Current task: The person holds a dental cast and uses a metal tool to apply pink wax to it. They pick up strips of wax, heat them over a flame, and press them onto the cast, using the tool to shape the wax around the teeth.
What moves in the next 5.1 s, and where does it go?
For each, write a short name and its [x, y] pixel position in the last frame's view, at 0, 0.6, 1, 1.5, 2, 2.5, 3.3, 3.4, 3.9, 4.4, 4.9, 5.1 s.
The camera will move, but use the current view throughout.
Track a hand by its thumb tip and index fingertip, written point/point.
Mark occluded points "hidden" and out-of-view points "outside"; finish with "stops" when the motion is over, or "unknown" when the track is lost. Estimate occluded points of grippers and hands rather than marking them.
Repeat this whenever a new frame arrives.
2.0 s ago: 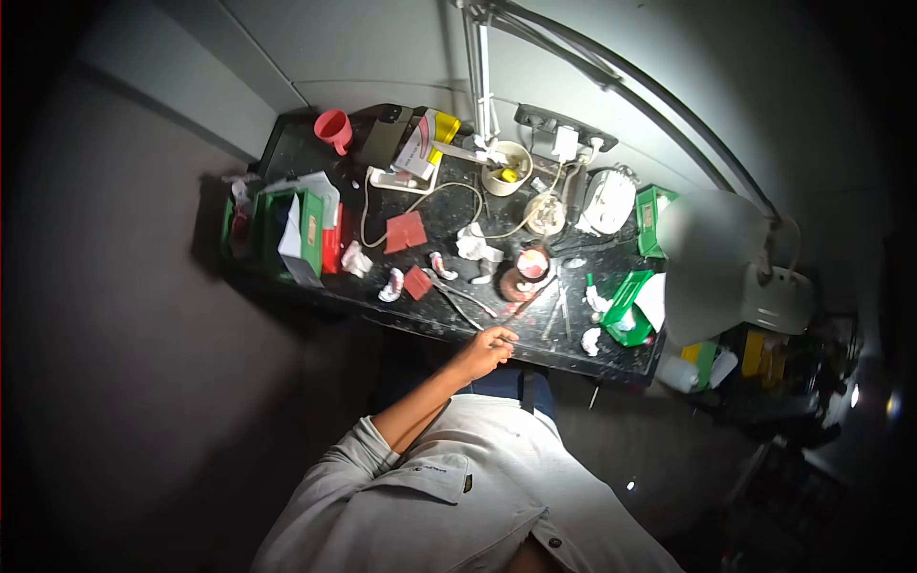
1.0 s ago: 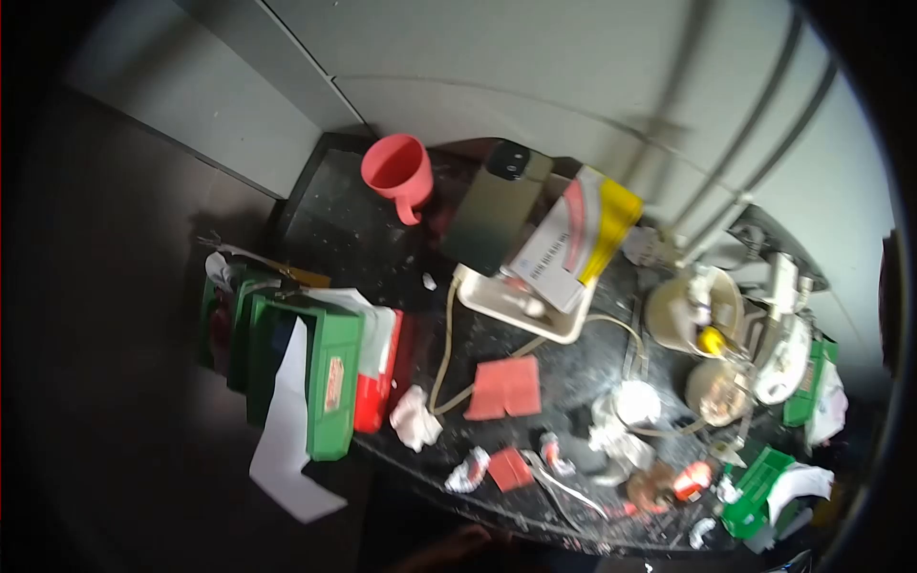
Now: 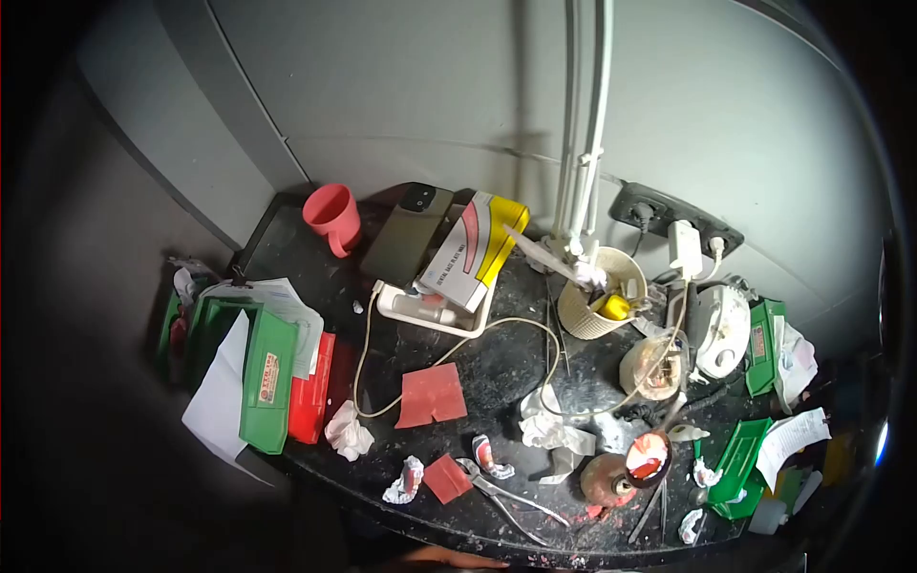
white dental cast with pink wax and teeth: [489, 457] [489, 457] [489, 457] [508, 467] [537, 550] [564, 536] [547, 534] [550, 530] [572, 530] [569, 533] [575, 546] [574, 545]
flat steel wax carving tool: [646, 513] [646, 513] [646, 513] [646, 513] hidden hidden [690, 535] [709, 533] [655, 536] [650, 550] [666, 561] [643, 568]
left hand: [501, 559]/[501, 560] outside [496, 486]/[496, 445] [520, 496]/[514, 459] outside/[532, 546] [575, 564]/[575, 529] [577, 557]/[567, 516] [576, 553]/[567, 512] [586, 546]/[611, 533] [581, 548]/[575, 519] [588, 565]/[568, 550] [585, 565]/[569, 548]
right hand: [477, 487]/[481, 486] [501, 522]/[503, 511] [602, 572]/[587, 568] [676, 527]/[680, 511] [652, 509]/[665, 497] [687, 504]/[692, 496] [697, 526]/[699, 500] [697, 527]/[695, 504] [650, 533]/[632, 525] [633, 542]/[634, 533] [647, 561]/[640, 549] [627, 563]/[634, 551]

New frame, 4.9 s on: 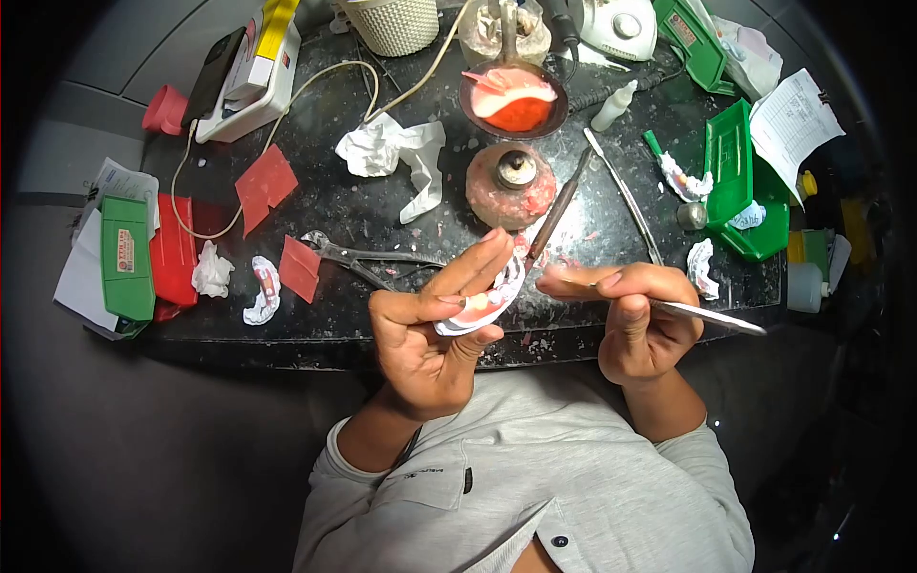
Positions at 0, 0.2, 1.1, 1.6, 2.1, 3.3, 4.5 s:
white dental cast with pink wax and teeth: [484, 304] [483, 303] [479, 305] [480, 305] [478, 307] [468, 321] [478, 296]
flat steel wax carving tool: [676, 307] [633, 325] [604, 357] [600, 360] [603, 360] [590, 367] [673, 306]
left hand: [508, 329]/[446, 299] [503, 330]/[447, 295] [456, 312]/[473, 235] [462, 310]/[472, 238] [458, 309]/[473, 238] [445, 282]/[465, 266] [482, 324]/[455, 269]
right hand: [627, 300]/[601, 277] [583, 309]/[583, 276] [528, 345]/[528, 317] [525, 347]/[525, 320] [527, 342]/[528, 320] [505, 357]/[504, 338] [658, 341]/[628, 285]

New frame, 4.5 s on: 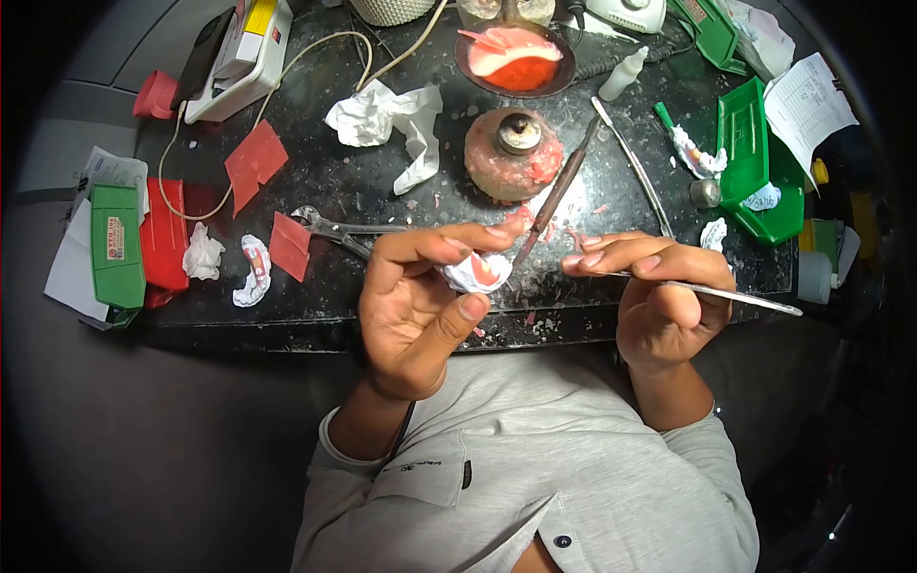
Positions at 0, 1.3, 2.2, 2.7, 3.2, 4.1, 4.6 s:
white dental cast with pink wax and teeth: [477, 271] [481, 280] [484, 283] [484, 310] [472, 320] [458, 339] [458, 336]
flat steel wax carving tool: [691, 286] [635, 328] [629, 338] [610, 342] [600, 347] [589, 358] [589, 354]
left hand: [482, 301]/[451, 240] [492, 307]/[428, 288] [476, 294]/[439, 237] [461, 278]/[479, 207] [452, 280]/[473, 205] [447, 267]/[476, 228] [452, 264]/[464, 224]
right hand: [679, 324]/[644, 260] [572, 316]/[574, 283] [565, 324]/[570, 286] [537, 326]/[544, 303] [520, 332]/[523, 305] [510, 355]/[511, 328] [511, 345]/[513, 322]

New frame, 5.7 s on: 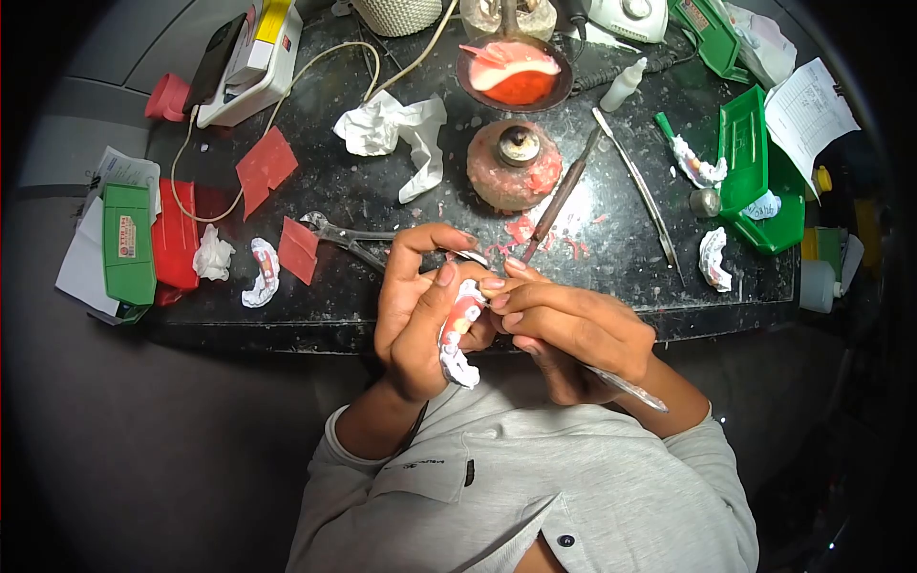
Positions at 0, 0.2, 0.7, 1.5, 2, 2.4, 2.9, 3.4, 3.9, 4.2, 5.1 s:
white dental cast with pink wax and teeth: [458, 331] [457, 329] [446, 337] [441, 336] [439, 337] [434, 340] [427, 311] [432, 326] [432, 325] [434, 323] [432, 336]
flat steel wax carving tool: [585, 365] [580, 367] [574, 383] [581, 360] [578, 365] [613, 333] [579, 360] [568, 372] [570, 369] [572, 371] [578, 369]
left hand: [443, 264]/[453, 231] [439, 262]/[451, 229] [447, 265]/[467, 236] [440, 262]/[465, 235] [447, 272]/[479, 249] [376, 241]/[451, 279] [338, 247]/[467, 261] [318, 270]/[475, 276] [316, 269]/[471, 275] [320, 263]/[474, 274] [301, 340]/[484, 285]
right hand: [518, 328]/[509, 316] [511, 331]/[507, 317] [509, 345]/[508, 325] [506, 336]/[505, 314] [508, 335]/[508, 315] [565, 323]/[559, 297] [515, 340]/[517, 316] [502, 354]/[500, 328] [508, 342]/[505, 327] [508, 334]/[501, 324] [531, 358]/[530, 318]

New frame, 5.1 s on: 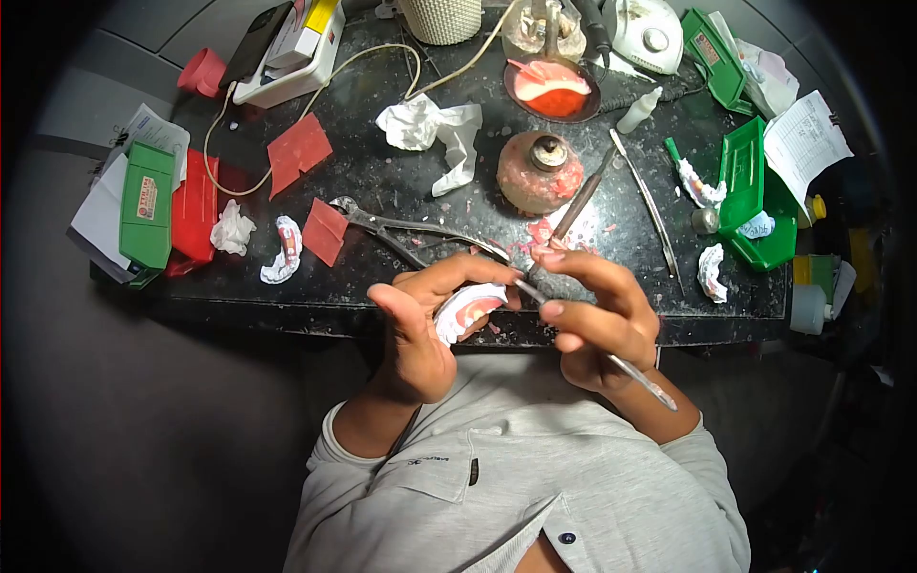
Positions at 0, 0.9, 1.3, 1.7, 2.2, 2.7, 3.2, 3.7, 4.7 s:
white dental cast with pink wax and teeth: [467, 309] [463, 319] [460, 315] [460, 314] [461, 309] [463, 305] [463, 300] [462, 305] [460, 292]
flat steel wax carving tool: [599, 345] [569, 360] [571, 358] [572, 358] [576, 355] [579, 356] [579, 357] [577, 362] [610, 347]
left hand: [349, 295]/[510, 273] [401, 373]/[501, 286] [388, 340]/[505, 285] [363, 328]/[507, 287] [337, 295]/[506, 279] [322, 263]/[500, 277] [334, 240]/[502, 275] [323, 254]/[501, 276] [329, 244]/[501, 259]
right hand: [557, 334]/[557, 298] [506, 349]/[509, 325] [507, 340]/[511, 319] [510, 335]/[515, 318] [517, 327]/[520, 314] [525, 320]/[525, 312] [531, 314]/[527, 307] [525, 330]/[526, 316] [549, 303]/[552, 285]

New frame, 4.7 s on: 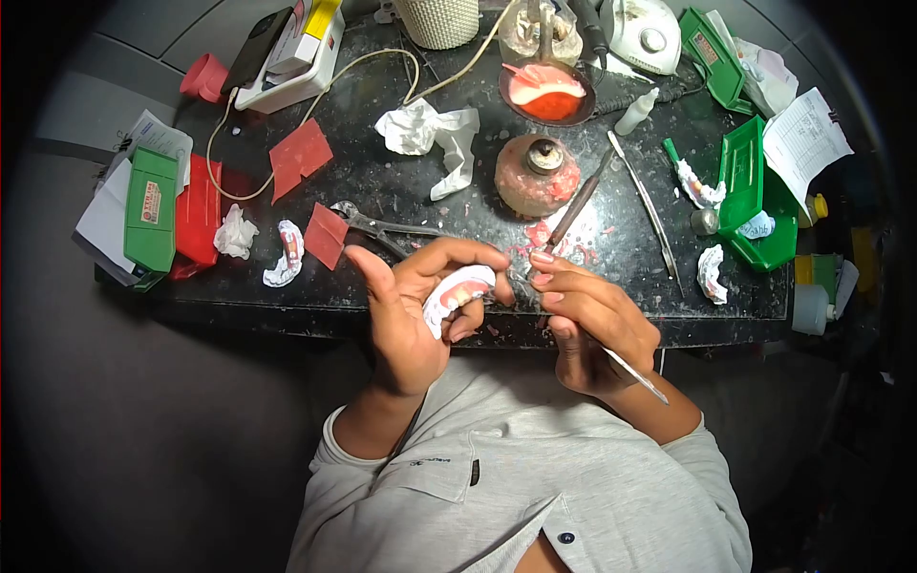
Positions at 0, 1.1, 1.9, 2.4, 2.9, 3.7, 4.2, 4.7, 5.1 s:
white dental cast with pink wax and teeth: [456, 295] [471, 265] [473, 275] [475, 312] [475, 321] [480, 319] [474, 310] [470, 302] [416, 298]
flat steel wax carving tool: [605, 350] [631, 319] [626, 321] [589, 350] [580, 357] [582, 359] [586, 359] [611, 351] [622, 354]
left hand: [328, 249]/[497, 262] [372, 235]/[505, 230] [369, 237]/[511, 245] [419, 236]/[498, 289] [419, 241]/[499, 303] [417, 244]/[503, 301] [407, 235]/[500, 292] [407, 229]/[511, 261] [379, 228]/[445, 258]
right hand: [545, 305]/[547, 288] [599, 302]/[593, 276] [585, 304]/[587, 280] [526, 328]/[534, 309] [518, 327]/[524, 317] [525, 318]/[527, 310] [522, 328]/[530, 319] [546, 308]/[553, 301] [557, 300]/[565, 288]

